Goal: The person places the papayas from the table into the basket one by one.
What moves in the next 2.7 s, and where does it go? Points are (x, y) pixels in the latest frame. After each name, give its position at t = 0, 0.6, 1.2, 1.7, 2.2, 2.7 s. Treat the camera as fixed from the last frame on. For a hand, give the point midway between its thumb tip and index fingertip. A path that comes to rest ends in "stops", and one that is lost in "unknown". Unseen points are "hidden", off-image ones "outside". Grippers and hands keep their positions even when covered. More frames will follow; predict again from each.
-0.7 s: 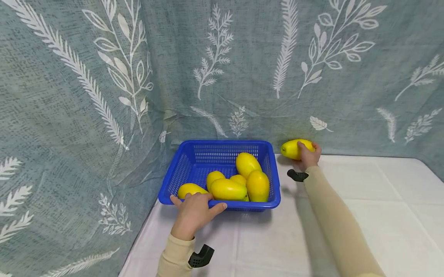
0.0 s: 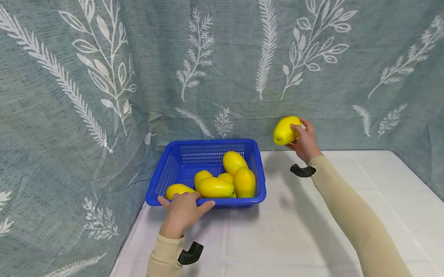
yellow papaya: (287, 131) (244, 146) (239, 154) (239, 156) (242, 154) (242, 154)
right hand: (284, 122) (235, 133) (229, 142) (229, 143) (249, 141) (306, 156)

